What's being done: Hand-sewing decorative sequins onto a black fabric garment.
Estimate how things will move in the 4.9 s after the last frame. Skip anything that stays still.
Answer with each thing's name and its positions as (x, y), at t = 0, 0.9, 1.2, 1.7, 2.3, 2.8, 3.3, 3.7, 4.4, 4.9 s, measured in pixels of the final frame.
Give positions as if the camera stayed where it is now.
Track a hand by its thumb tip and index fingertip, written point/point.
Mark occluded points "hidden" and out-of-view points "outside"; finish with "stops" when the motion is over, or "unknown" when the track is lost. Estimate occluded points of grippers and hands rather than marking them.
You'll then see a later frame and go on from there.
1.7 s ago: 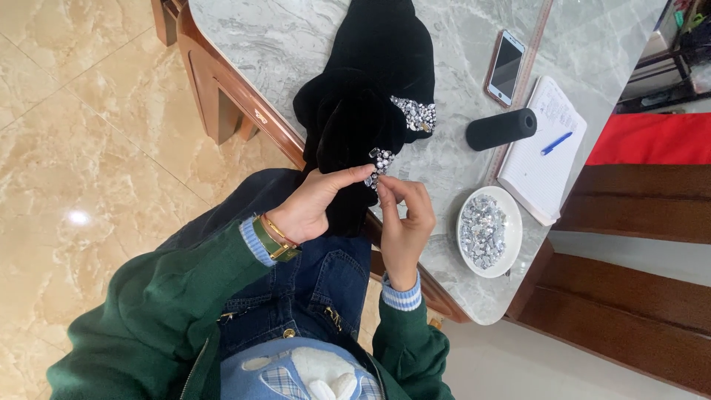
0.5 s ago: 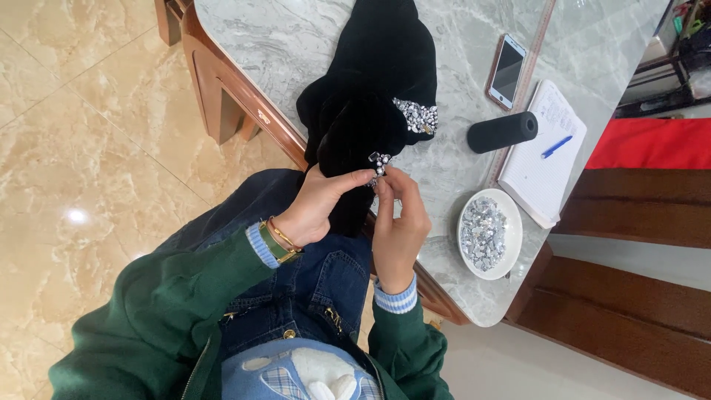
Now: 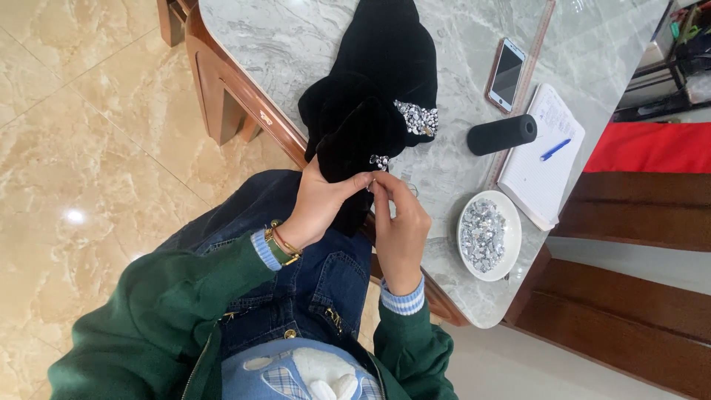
left hand: (378, 171)/(355, 156) (376, 175)/(350, 151) (354, 162)/(338, 139) (365, 167)/(344, 158) (364, 170)/(346, 163) (361, 167)/(342, 158) (355, 160)/(343, 161) stops
right hand: (378, 184)/(375, 172) (397, 181)/(394, 184) (634, 264)/(630, 263) (402, 196)/(412, 179) (366, 185)/(368, 183) (477, 251)/(472, 246) (474, 216)/(477, 208) (398, 198)/(387, 190) (384, 185)/(380, 184) (383, 183)/(378, 183)

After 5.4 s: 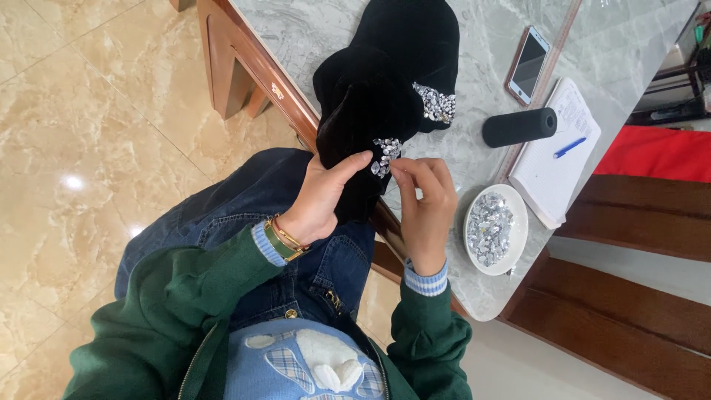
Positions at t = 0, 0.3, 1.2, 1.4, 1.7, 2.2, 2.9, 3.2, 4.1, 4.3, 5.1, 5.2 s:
sewing needle with thread: (390, 162) (392, 162) (394, 163) (396, 163) (397, 163) (397, 162) (397, 162) (384, 168) (390, 178) (392, 180) (529, 226) (524, 226)
left hand: (377, 145)/(363, 144) (376, 146)/(362, 143) (378, 146)/(360, 143) (376, 146)/(356, 144) (380, 146)/(361, 143) (375, 149)/(356, 146) (377, 147)/(358, 146) (384, 147)/(366, 147) (358, 133)/(354, 142) (379, 138)/(366, 141) (362, 133)/(344, 138) (360, 133)/(345, 139)
right hand: (398, 165)/(394, 161) (401, 165)/(396, 161) (407, 169)/(399, 163) (409, 170)/(400, 163) (410, 169)/(401, 162) (410, 168)/(400, 161) (408, 167)/(401, 161) (391, 172)/(391, 164) (579, 263)/(574, 260) (385, 183)/(397, 173) (535, 226)/(533, 227) (529, 227)/(531, 226)

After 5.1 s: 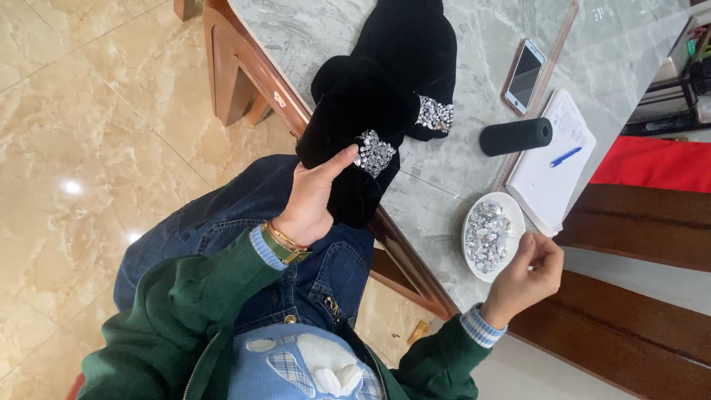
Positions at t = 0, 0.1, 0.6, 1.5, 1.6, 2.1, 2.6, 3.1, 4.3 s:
black velvet garment with sequin patches: (375, 109) (375, 109) (385, 121) (388, 123) (385, 119) stops
sewing needle with thread: (527, 233) (522, 233) hidden hidden hidden (385, 179) (370, 198) (392, 188) (377, 188)
left hand: (363, 140)/(346, 145) (362, 140)/(346, 146) (379, 151)/(362, 148) (372, 156)/(360, 153) (371, 157)/(357, 153) (376, 168)/(359, 163) (377, 168)/(359, 164) (377, 165)/(359, 161) (375, 167)/(361, 158)
right hand: (532, 233)/(531, 234) (526, 234)/(529, 233) (531, 270)/(530, 265) (469, 220)/(473, 221) (473, 222)/(476, 222) (388, 179)/(389, 177) (377, 185)/(377, 176) (394, 194)/(392, 184) (381, 185)/(381, 182)

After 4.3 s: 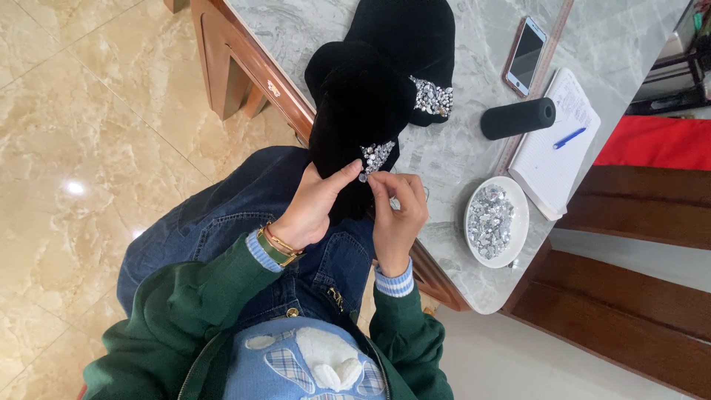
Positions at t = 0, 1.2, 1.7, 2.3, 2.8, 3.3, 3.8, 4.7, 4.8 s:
sewing needle with thread: (369, 177) (366, 169) (359, 157) hidden hidden (358, 163) (566, 217) (392, 177) (373, 172)
left hand: (366, 154)/(352, 146) (371, 161)/(355, 145) (362, 162)/(341, 137) (352, 157)/(328, 132) (351, 158)/(328, 132) (359, 157)/(335, 137) (352, 152)/(328, 132) (350, 144)/(334, 139) (348, 144)/(335, 141)
right hand: (374, 173)/(373, 170) (371, 171)/(369, 168) (364, 162)/(363, 152) (448, 198)/(435, 197) (571, 272)/(578, 251) (359, 166)/(363, 165) (565, 228)/(557, 220) (409, 187)/(405, 182) (382, 178)/(378, 174)

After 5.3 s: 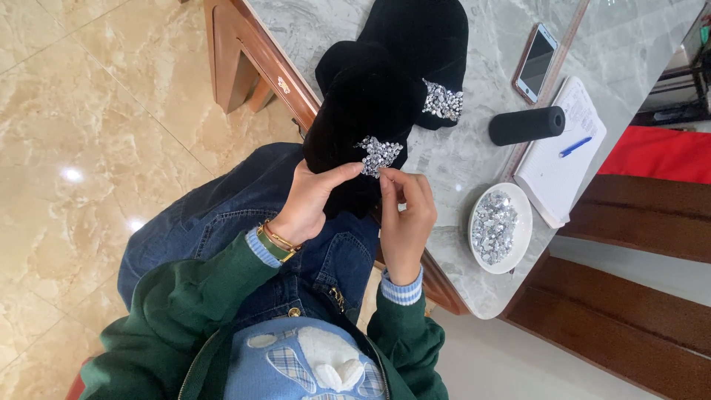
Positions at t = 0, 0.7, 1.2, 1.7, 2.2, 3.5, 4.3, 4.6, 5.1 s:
sewing needle with thread: (379, 171) (371, 172) (369, 171) (369, 172) (368, 173) hidden hidden hidden (393, 158)
left hand: (369, 158)/(352, 146) (364, 151)/(346, 144) (365, 152)/(349, 144) (365, 154)/(350, 146) (365, 157)/(351, 153) (367, 165)/(348, 143) (361, 152)/(346, 141) stops
right hand: (384, 174)/(380, 169) (379, 177)/(374, 170) (377, 175)/(373, 170) (375, 173)/(372, 174) (373, 173)/(370, 174) (453, 171)/(442, 174) (389, 185)/(401, 172) (347, 180)/(365, 172) (397, 157)/(397, 159)

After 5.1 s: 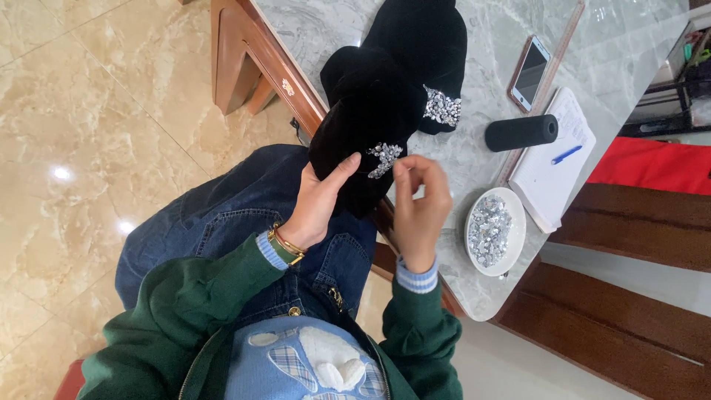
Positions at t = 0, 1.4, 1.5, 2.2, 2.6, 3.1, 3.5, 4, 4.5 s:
sewing needle with thread: (396, 161) (430, 127) (391, 160) (378, 167) (373, 166) (373, 167) (371, 167) (383, 153) (393, 150)
left hand: (362, 153)/(357, 146) (351, 145)/(341, 149) (353, 142)/(343, 147) (360, 145)/(349, 146) (363, 145)/(353, 143) (373, 166)/(356, 150) (371, 163)/(354, 149) (373, 162)/(354, 148) (366, 152)/(351, 144)
right hand: (400, 161)/(400, 163) (435, 133)/(439, 126) (395, 164)/(397, 158) (380, 170)/(382, 167) (378, 167)/(376, 168) (379, 168)/(378, 166) (375, 169)/(375, 164) (389, 158)/(384, 140) (395, 147)/(392, 147)

